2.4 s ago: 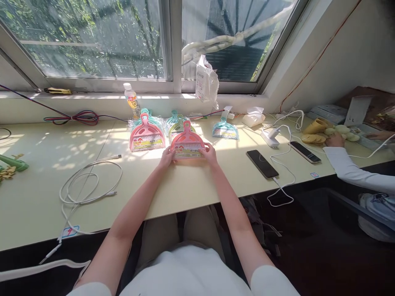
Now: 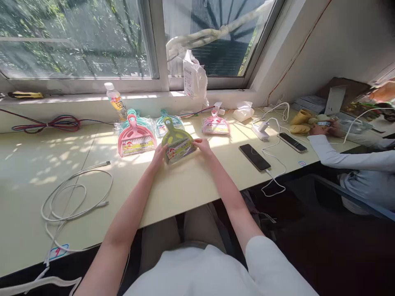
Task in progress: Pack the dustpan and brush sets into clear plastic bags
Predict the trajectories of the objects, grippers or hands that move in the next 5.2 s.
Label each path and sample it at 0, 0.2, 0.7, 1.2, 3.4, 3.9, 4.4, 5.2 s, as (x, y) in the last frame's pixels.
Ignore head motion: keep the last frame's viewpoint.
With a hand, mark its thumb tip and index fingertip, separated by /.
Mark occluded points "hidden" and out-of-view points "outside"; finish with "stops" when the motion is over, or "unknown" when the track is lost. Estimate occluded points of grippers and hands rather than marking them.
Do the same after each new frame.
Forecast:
green dustpan: (177, 143) (174, 145) (167, 142) (175, 140) (183, 162) (183, 161) (182, 161) (194, 158)
green hand brush: (178, 146) (175, 149) (168, 145) (176, 143) (180, 167) (179, 166) (217, 152) (208, 153)
colorful label card: (179, 150) (177, 153) (171, 147) (182, 148) (215, 144) stops
clear plastic bag: (177, 144) (174, 146) (170, 145) (176, 143) (89, 186) stops
right hand: (192, 142)/(192, 141) (186, 146)/(185, 142) (180, 145)/(182, 149) (184, 142)/(188, 142) (175, 151)/(175, 149) (172, 156)/(175, 153) (212, 142)/(213, 142) (203, 147)/(205, 145)

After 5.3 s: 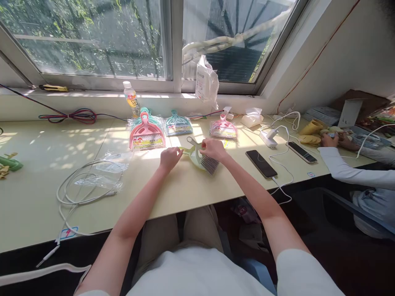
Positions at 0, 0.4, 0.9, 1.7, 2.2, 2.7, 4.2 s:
green dustpan: (199, 158) (198, 157) (197, 156) (181, 138) (176, 141) (171, 141) (182, 141)
green hand brush: (206, 158) (199, 157) (199, 158) (183, 139) (178, 142) (173, 141) (184, 143)
colorful label card: (225, 145) (225, 145) (225, 145) (206, 176) (206, 187) (171, 142) (183, 144)
left hand: (183, 150)/(181, 154) (178, 155)/(184, 148) (180, 152)/(184, 145) (178, 148)/(177, 139) (171, 150)/(172, 141) (172, 146)/(171, 139) (160, 141)/(153, 131)
right hand: (202, 150)/(204, 148) (192, 154)/(192, 153) (191, 154)/(192, 153) (206, 195)/(205, 178) (205, 184)/(200, 184) (182, 151)/(173, 147) (187, 145)/(189, 142)

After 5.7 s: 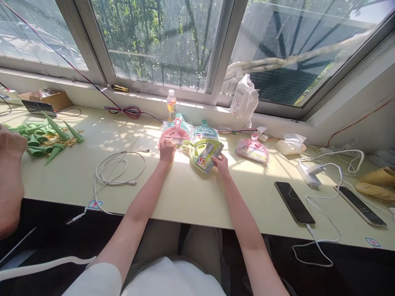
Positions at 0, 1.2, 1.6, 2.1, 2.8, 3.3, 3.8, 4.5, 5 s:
green dustpan: (205, 154) (198, 152) (207, 148) (206, 148) (209, 149) (208, 148) (209, 148) (212, 150) (203, 143)
green hand brush: (207, 155) (199, 154) (207, 150) (207, 150) (210, 150) (208, 150) (210, 149) (213, 152) (204, 145)
colorful label card: (207, 156) (198, 156) (207, 151) (208, 152) (211, 152) (210, 152) (211, 151) (213, 155) (204, 148)
clear plastic bag: (175, 136) (181, 129) (197, 128) (203, 128) (207, 137) (207, 140) (209, 142) (212, 147) (205, 144)
left hand: (175, 148)/(177, 146) (178, 141)/(179, 140) (184, 140)/(168, 131) (198, 149)/(199, 143) (203, 154)/(205, 151) (202, 151)/(203, 147) (207, 158)/(206, 151) (207, 156)/(203, 151) (198, 150)/(193, 143)
right hand: (211, 156)/(214, 153) (203, 156)/(206, 153) (212, 154)/(215, 152) (210, 153)/(214, 151) (211, 156)/(216, 154) (212, 155)/(216, 154) (213, 155)/(216, 154) (213, 156)/(217, 155) (223, 150)/(220, 149)

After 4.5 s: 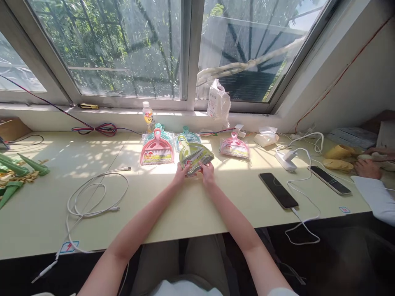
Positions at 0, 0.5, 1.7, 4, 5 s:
green dustpan: (195, 157) (182, 152) (190, 159) (235, 145) (235, 145)
green hand brush: (196, 159) (184, 154) (191, 161) (235, 147) (235, 147)
colorful label card: (197, 162) (184, 157) (192, 166) (235, 149) (235, 149)
clear plastic bag: (194, 155) (183, 152) (190, 155) (235, 144) (235, 144)
pink dustpan: (157, 151) (157, 151) (157, 151) (157, 151) (166, 160)
pink hand brush: (157, 154) (157, 154) (157, 154) (157, 154) (167, 162)
colorful label card: (157, 158) (157, 158) (157, 158) (157, 158) (169, 165)
clear plastic bag: (157, 153) (157, 153) (157, 153) (157, 153) (166, 162)
left hand: (191, 164)/(187, 160) (181, 160)/(176, 153) (187, 170)/(185, 158) (161, 155)/(162, 153) (157, 157)/(155, 158)
right hand: (198, 162)/(202, 161) (206, 155)/(204, 155) (204, 163)/(204, 159) unknown

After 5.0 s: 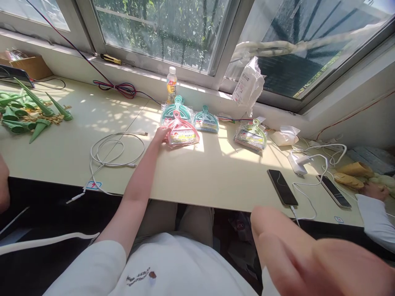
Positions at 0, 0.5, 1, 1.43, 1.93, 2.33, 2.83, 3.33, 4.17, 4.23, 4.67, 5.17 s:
pink dustpan: (181, 133) (194, 138) (189, 127) (195, 130) (198, 136) (199, 139) (194, 144) (216, 136) (207, 146) (208, 148) (212, 157) (209, 155)
pink hand brush: (182, 135) (195, 139) (189, 129) (196, 132) (199, 137) (200, 139) (196, 145) (217, 138) (208, 149) (209, 151) (209, 159) (226, 165)
colorful label card: (183, 139) (196, 143) (192, 134) (200, 135) (206, 146) (208, 145) (211, 149) (227, 143) (242, 161) (252, 165) (268, 171) (268, 171)
clear plastic bag: (181, 135) (194, 139) (189, 129) (195, 133) (198, 138) (198, 139) (188, 140) (155, 132) (155, 136) stops
left hand: (174, 128)/(171, 129) (187, 133)/(189, 130) (186, 131)/(186, 126) (189, 132)/(190, 127) (191, 133)/(194, 130) (182, 126)/(186, 129) (191, 132)/(188, 131) (155, 122)/(148, 117) (201, 137)/(201, 140) (201, 137)/(201, 141) (208, 143)/(208, 146) (204, 140)/(203, 146)

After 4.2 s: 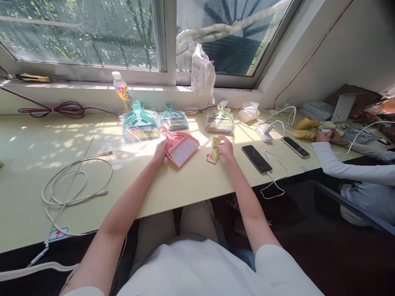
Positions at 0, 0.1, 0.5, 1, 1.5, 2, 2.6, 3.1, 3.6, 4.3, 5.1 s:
pink dustpan: (180, 146) (181, 147) (187, 155) (184, 154) (188, 155) (188, 156) (193, 158) (192, 157) (180, 151) (178, 148) (175, 146)
pink hand brush: (181, 149) (183, 150) (184, 159) (202, 158) (218, 158) (219, 156) (194, 162) (194, 160) (181, 154) (180, 150) (177, 148)
colorful label card: (214, 150) (224, 151) (235, 153) (235, 153) (235, 153) (235, 153) (235, 153) (235, 153) (235, 153) (188, 187) (189, 121)
left hand: (170, 139)/(172, 142) (170, 139)/(173, 143) (178, 143)/(181, 146) (174, 141)/(175, 148) (172, 148)/(172, 154) (170, 146)/(171, 138) (174, 152)/(177, 143) (175, 153)/(180, 152) (178, 145)/(180, 140) (174, 143)/(176, 139) (170, 140)/(171, 138)
right hand: (214, 145)/(217, 137) (223, 144)/(228, 135) (180, 148)/(184, 148) unknown

